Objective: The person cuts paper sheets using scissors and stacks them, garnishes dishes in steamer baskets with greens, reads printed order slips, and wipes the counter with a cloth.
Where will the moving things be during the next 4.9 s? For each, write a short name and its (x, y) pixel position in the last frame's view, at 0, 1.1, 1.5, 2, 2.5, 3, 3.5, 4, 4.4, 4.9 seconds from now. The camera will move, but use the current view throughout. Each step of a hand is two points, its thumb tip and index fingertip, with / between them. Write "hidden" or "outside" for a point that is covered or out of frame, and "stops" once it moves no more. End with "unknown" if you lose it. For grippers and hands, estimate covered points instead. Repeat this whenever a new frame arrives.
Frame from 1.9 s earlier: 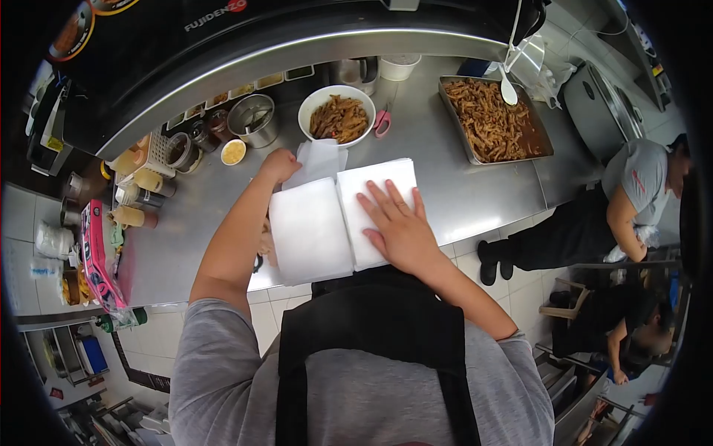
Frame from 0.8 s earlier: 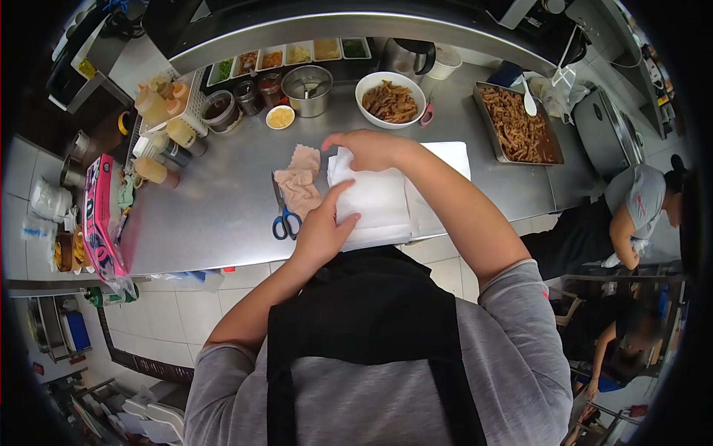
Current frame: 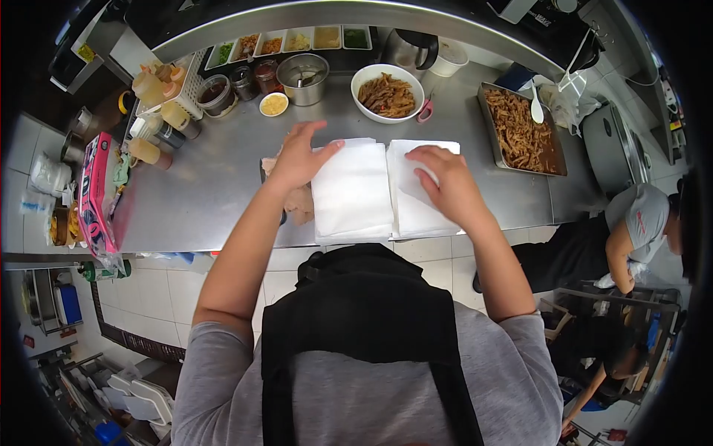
left hand: (336, 146)/(327, 128) (324, 159)/(319, 147) (328, 163)/(321, 153) (328, 156)/(322, 153) (328, 200)/(330, 180) (336, 183)/(341, 160) (376, 237)/(383, 187) (378, 216)/(380, 175) unknown
right hand: (419, 176)/(411, 160) (381, 226)/(382, 208) (383, 228)/(384, 209) (382, 226)/(383, 207) (379, 226)/(373, 212) (396, 214)/(387, 195) (390, 195)/(394, 162) (394, 192)/(392, 163) (410, 183)/(408, 155) (414, 180)/(415, 145)

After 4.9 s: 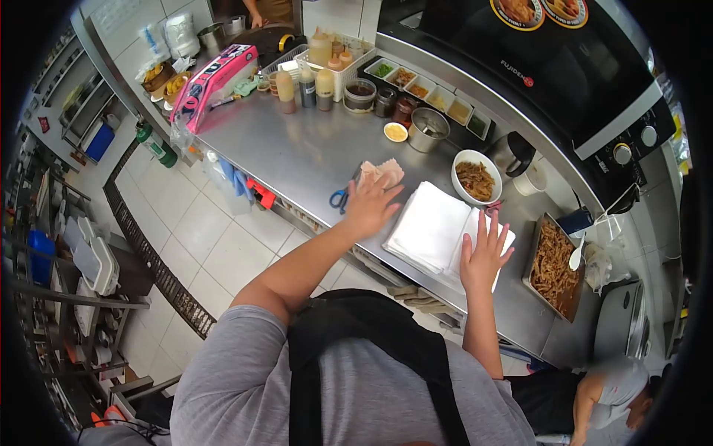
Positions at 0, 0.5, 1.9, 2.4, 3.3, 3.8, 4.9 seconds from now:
peach cloth: (382, 174) (360, 175) (288, 135) (296, 147) stops
blue-handled scissors: (342, 196) (310, 175) (252, 124) stops
light bamboo steamer with rolls on a plate: hidden (177, 86) (177, 86) (178, 88) (166, 87) (274, 107) (360, 153)
left hand: (403, 214)/(406, 186) (304, 200)/(316, 181) (174, 101)/(171, 91) (160, 94)/(168, 101) (147, 86)/(156, 93) (247, 95)/(255, 107) (164, 108)/(167, 111)
right hand: (467, 238)/(481, 214) (335, 167)/(362, 165) (264, 104)/(268, 100) (191, 69)/(200, 72) (181, 67)/(188, 79) (299, 89)/(305, 111) (235, 73)/(239, 71)

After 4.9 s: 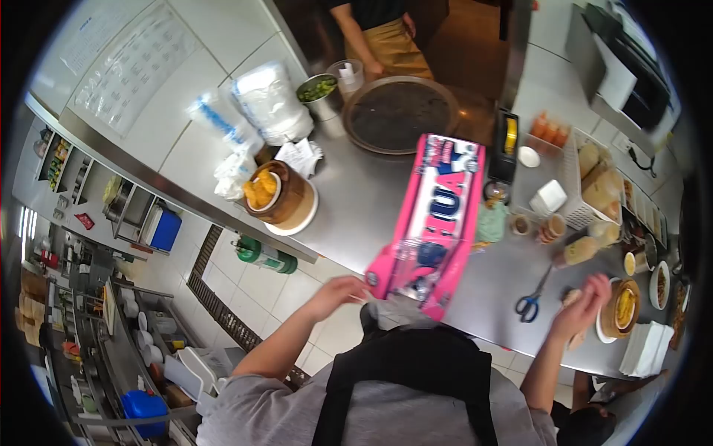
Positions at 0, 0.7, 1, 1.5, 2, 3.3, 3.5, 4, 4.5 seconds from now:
dark bamboo steamer with rolls: (269, 190) (271, 191) (268, 209) (442, 346) (560, 379) (631, 342) (617, 361) (596, 357) (589, 346)
light bamboo steamer with rolls: (293, 205) (298, 211) (296, 235) hidden hidden (574, 296) stops
white round plate: (295, 221) (300, 229) (302, 248) (443, 365) (503, 386) (542, 318) stops
left hand: (358, 285)/(366, 287) (244, 196)/(266, 196) (234, 205)/(260, 206) (374, 285)/(405, 282) (546, 345)/(541, 346) (545, 336)/(543, 329) (565, 367)/(564, 364) (561, 379)/(555, 367) (561, 370)/(558, 362)
right hand: (590, 285)/(590, 278) (302, 185)/(310, 200) (308, 206)/(311, 222) (496, 377)/(475, 360) (572, 396)/(557, 384) (640, 344)/(636, 338) (626, 364)/(623, 359) (610, 360)/(608, 354) (668, 233)/(670, 230)

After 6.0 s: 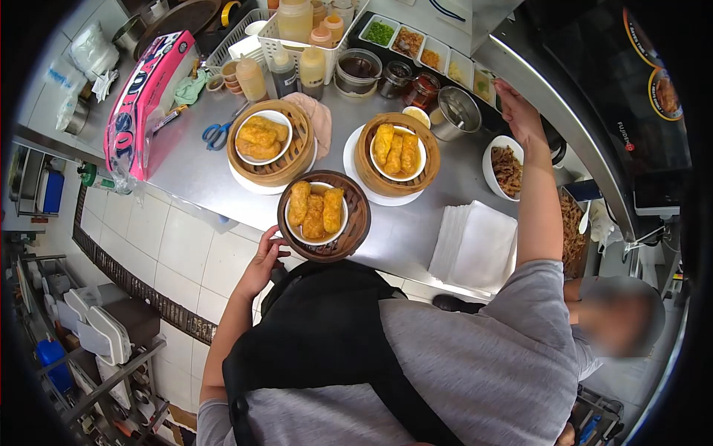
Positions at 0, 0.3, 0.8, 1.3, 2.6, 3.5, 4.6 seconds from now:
green herb sprig: hidden (409, 137) (396, 158) stops
right hand: (498, 85)/(494, 82) (423, 128)/(419, 126) (413, 131)/(409, 124) (505, 105)/(512, 105) (512, 86)/(513, 85) (512, 89)/(512, 89) (515, 98)/(514, 88)

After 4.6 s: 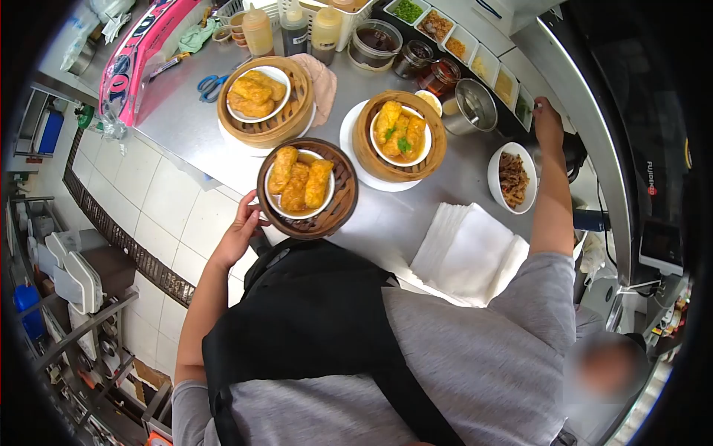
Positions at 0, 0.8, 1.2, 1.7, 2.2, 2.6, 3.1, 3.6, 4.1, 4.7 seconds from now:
green herb sprig: hidden hidden hidden hidden hidden hidden hidden (525, 98) (540, 86) (455, 51)
right hand: (537, 108)/(538, 98) (290, 187)/(287, 184) (303, 176)/(293, 172) (507, 116)/(507, 107) (527, 104)/(531, 104) (531, 93)/(534, 91) (523, 102)/(527, 97) (535, 92)/(535, 97) (545, 92)/(548, 92) (465, 59)/(466, 56)

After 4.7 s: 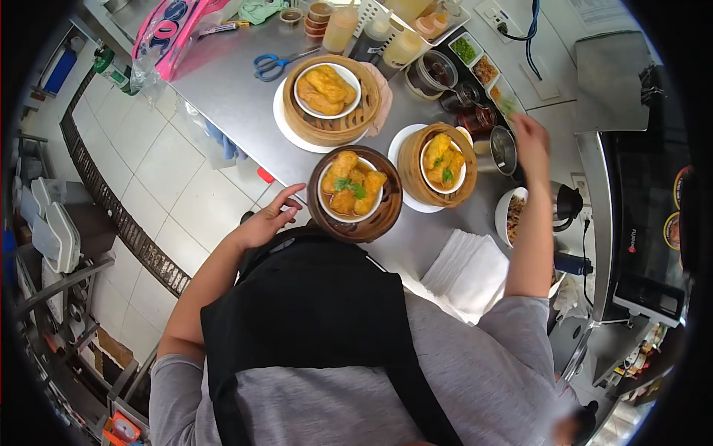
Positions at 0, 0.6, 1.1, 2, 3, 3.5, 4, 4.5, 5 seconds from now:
dark bamboo steamer with rolls: (354, 193) (354, 193) (356, 193) (346, 83) (361, 145) (339, 89) (340, 90) (229, 81) (99, 37)
light bamboo steamer with rolls: (331, 99) (331, 99) (333, 99) (300, 108) (331, 165) (298, 120) (300, 123) (186, 56) (112, 25)
green herb sprig: (350, 186) (350, 186) (350, 186) (342, 70) (374, 165) (337, 81) (335, 75) (211, 63) (83, 28)
green herb sprig: (506, 106) (336, 79) (336, 79) hidden hidden hidden hidden hidden hidden
left hand: (295, 210)/(302, 185) (274, 209)/(291, 197) (299, 94)/(298, 81) (294, 31)/(319, 48) (324, 89)/(343, 104) (308, 38)/(323, 67) (292, 53)/(289, 67) (172, 48)/(198, 58) unknown
right hand: (514, 117)/(513, 112) (383, 99)/(402, 114) (380, 220)/(389, 216) (384, 101)/(388, 109) (419, 201)/(405, 181) (385, 129)/(367, 115) (386, 119)/(360, 119) (265, 96)/(269, 102) (127, 2)/(122, 28)

